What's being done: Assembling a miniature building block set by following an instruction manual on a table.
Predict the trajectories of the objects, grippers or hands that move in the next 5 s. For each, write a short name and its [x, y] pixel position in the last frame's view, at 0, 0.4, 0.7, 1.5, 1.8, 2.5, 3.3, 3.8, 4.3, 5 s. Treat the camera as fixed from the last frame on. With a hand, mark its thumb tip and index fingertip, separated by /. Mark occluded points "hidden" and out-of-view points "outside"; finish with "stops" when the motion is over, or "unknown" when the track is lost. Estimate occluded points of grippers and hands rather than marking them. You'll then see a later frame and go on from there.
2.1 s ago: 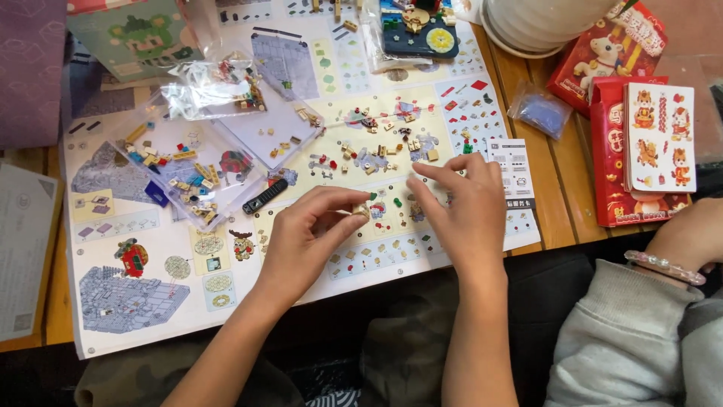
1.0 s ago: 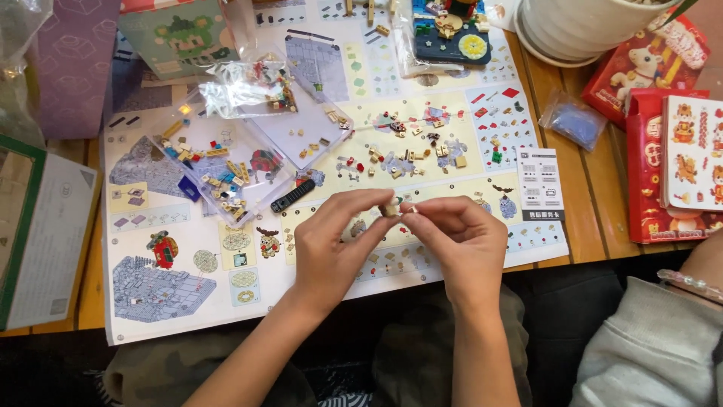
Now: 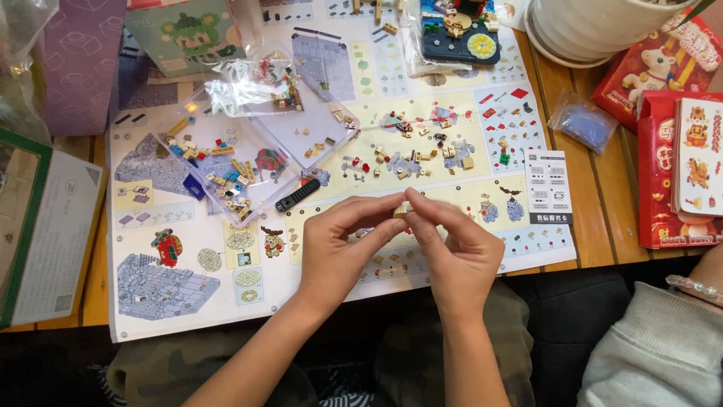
tan and white block assembly: [402, 210] [401, 214] [408, 244] [420, 264] [417, 230] [390, 240] [339, 192] stops
left hand: [405, 224]/[399, 197] [409, 227]/[403, 198] [405, 264]/[388, 195] [416, 279]/[405, 217] [419, 250]/[407, 189] [386, 244]/[385, 213] [347, 205]/[332, 191] [352, 208]/[330, 198] [346, 201]/[331, 187] [342, 202]/[333, 186]
right hand: [405, 214]/[413, 196] [412, 218]/[410, 202] [415, 251]/[401, 217] [423, 261]/[414, 252] [437, 232]/[418, 194] [393, 234]/[377, 241] [444, 231]/[449, 206] [452, 233]/[454, 210] [449, 230]/[450, 219] [427, 217]/[432, 205]

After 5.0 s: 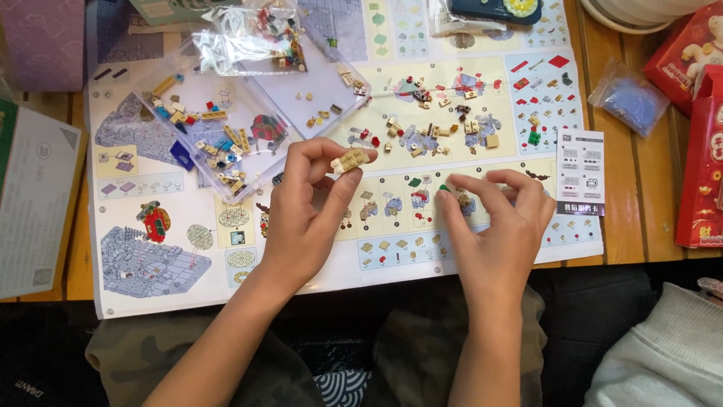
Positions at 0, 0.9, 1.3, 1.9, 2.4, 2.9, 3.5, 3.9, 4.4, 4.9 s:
tan and white block assembly: [350, 161] [357, 164] [363, 170] [387, 200] [376, 205] [390, 210] [391, 206] [388, 203] [396, 208] [392, 209]
small red block piece: [375, 141] [375, 141] [375, 141] [375, 141] [401, 174] [429, 209] [424, 207] [422, 206] [408, 220] [401, 218]
left hand: [353, 174]/[343, 155] [361, 176]/[348, 163] [367, 183]/[357, 169] [393, 218]/[384, 194] [376, 225]/[369, 204] [396, 232]/[390, 196] [399, 228]/[388, 190] [396, 224]/[386, 186] [401, 226]/[393, 205] [392, 223]/[381, 219]
right hand: [446, 195]/[453, 183] [415, 262]/[416, 206] [463, 228]/[454, 213] [517, 157]/[521, 135] [385, 141]/[385, 139] [431, 219]/[436, 186] [425, 214]/[427, 191] [420, 211]/[418, 190] [397, 225]/[413, 216] [393, 225]/[406, 212]

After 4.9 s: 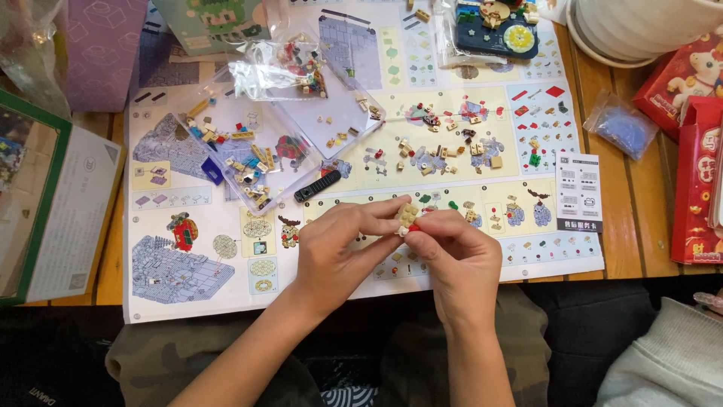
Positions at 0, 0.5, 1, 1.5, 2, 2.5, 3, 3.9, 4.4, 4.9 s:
tan and white block assembly: [407, 218] [408, 215] [411, 221] [407, 227] [373, 189] [376, 194] [406, 212] [396, 218] stops
small red block piece: [413, 227] [411, 226] [415, 226] [415, 225] [562, 213] [565, 208] [426, 224] hidden hidden hidden
left hand: [407, 230]/[398, 226] [403, 235]/[402, 228] [409, 231]/[405, 219] [411, 242]/[405, 216] [383, 210]/[364, 200] [381, 219]/[365, 206] [400, 228]/[403, 201] [397, 231]/[397, 205] stops
right hand: [406, 234]/[419, 222] [411, 237]/[419, 220] [400, 235]/[417, 207] [415, 230]/[416, 210] [558, 218]/[569, 210] [570, 221]/[572, 212] [426, 229]/[431, 222] [411, 221]/[407, 212] [408, 224]/[406, 216] [408, 224]/[407, 220]

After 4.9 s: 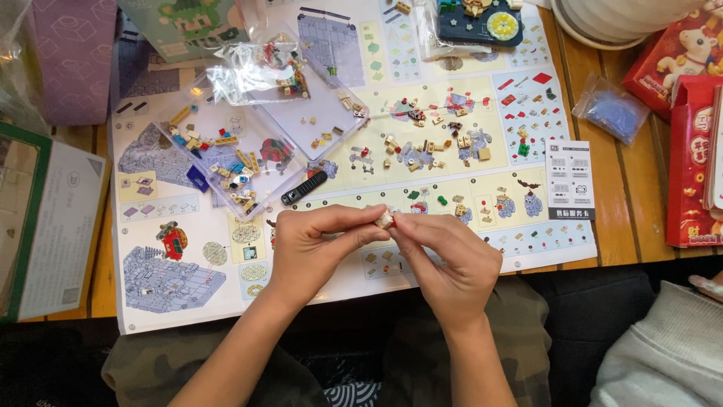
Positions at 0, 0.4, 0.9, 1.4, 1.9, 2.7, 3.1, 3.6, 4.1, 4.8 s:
tan and white block assembly: [385, 219] [385, 221] [384, 219] [353, 187] [349, 186] [378, 209] [375, 210] [380, 212] [383, 204] [402, 193]
small red block piece: hidden hidden [390, 226] [351, 182] [345, 185] [373, 202] hidden hidden hidden hidden
small red block piece: [364, 153] [364, 153] [364, 153] [364, 153] [373, 171] [390, 203] [385, 206] [385, 209] hidden hidden
left hand: [385, 234]/[381, 209] [384, 235]/[382, 210] [382, 234]/[380, 207] [339, 188]/[345, 167] [338, 190]/[344, 165] [368, 207]/[380, 180] [369, 209]/[380, 182] [378, 215]/[389, 187] [373, 208]/[389, 188] [394, 207]/[406, 179]
right hand: [393, 226]/[392, 222] [391, 227]/[392, 227] [392, 227]/[393, 227] [418, 176]/[408, 163] [370, 154]/[369, 153] [391, 210]/[390, 201] [393, 210]/[389, 202] [394, 213]/[395, 206] [387, 211]/[391, 199] [409, 202]/[395, 194]

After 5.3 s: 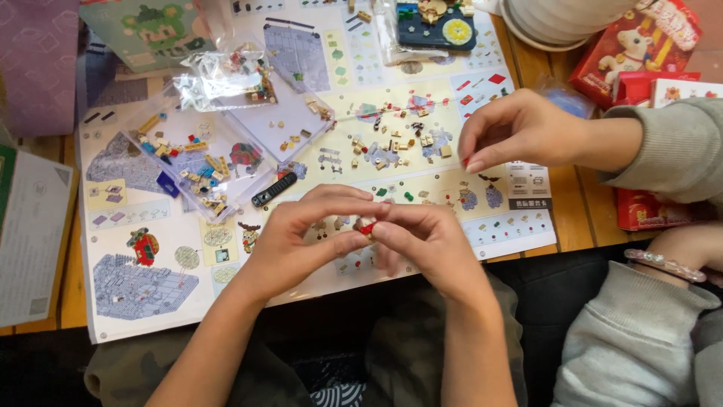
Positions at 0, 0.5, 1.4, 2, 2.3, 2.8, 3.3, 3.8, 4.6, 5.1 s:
tan and white block assembly: [365, 226] [350, 187] [382, 185] [378, 188] [375, 187] [384, 189] [394, 189] [383, 191] [393, 191] [394, 195]
small red block piece: hidden hidden hidden hidden hidden hidden [446, 190] [415, 194] [401, 202] [398, 205]
left hand: [366, 236]/[377, 201] [351, 203]/[343, 160] [377, 196]/[377, 168] [372, 197]/[372, 175] [375, 198]/[373, 177] [388, 203]/[382, 178] [402, 200]/[391, 178] [390, 206]/[379, 183] [392, 210]/[398, 194] [390, 211]/[397, 197]
right hand: [375, 228]/[363, 222] [449, 232]/[444, 221] [438, 225]/[438, 229] [440, 226]/[436, 225] [431, 232]/[425, 222] [436, 203]/[429, 204] [458, 186]/[441, 190] [430, 195]/[421, 196] [401, 207]/[408, 195] [399, 209]/[404, 198]

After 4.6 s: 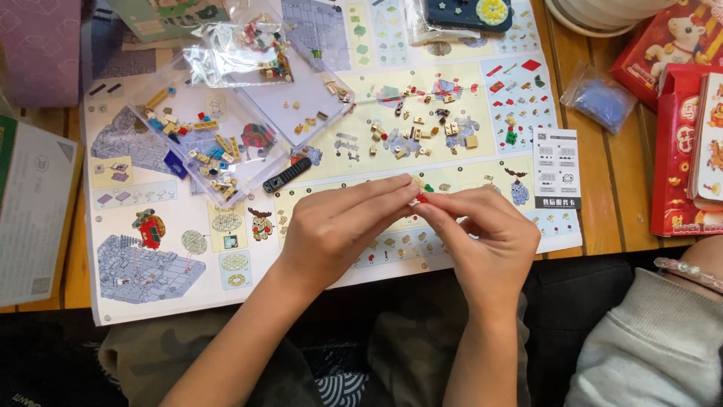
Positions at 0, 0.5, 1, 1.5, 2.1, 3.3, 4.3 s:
tan and white block assembly: [416, 188] [415, 190] [413, 215] [410, 202] [354, 155] [389, 182] [390, 198]
small red block piece: [412, 89] [412, 89] [412, 89] [412, 89] [424, 98] [394, 181] [394, 194]
left hand: [413, 207]/[421, 191] [409, 208]/[419, 194] [404, 226]/[415, 216] [393, 211]/[411, 192] [338, 165]/[349, 137] [385, 203]/[388, 159] [389, 213]/[394, 180]
right hand: [420, 204]/[429, 192] [417, 205]/[424, 194] [412, 226]/[423, 211] [392, 218]/[404, 195] [438, 99]/[437, 90] [398, 183]/[401, 169] [389, 202]/[394, 179]

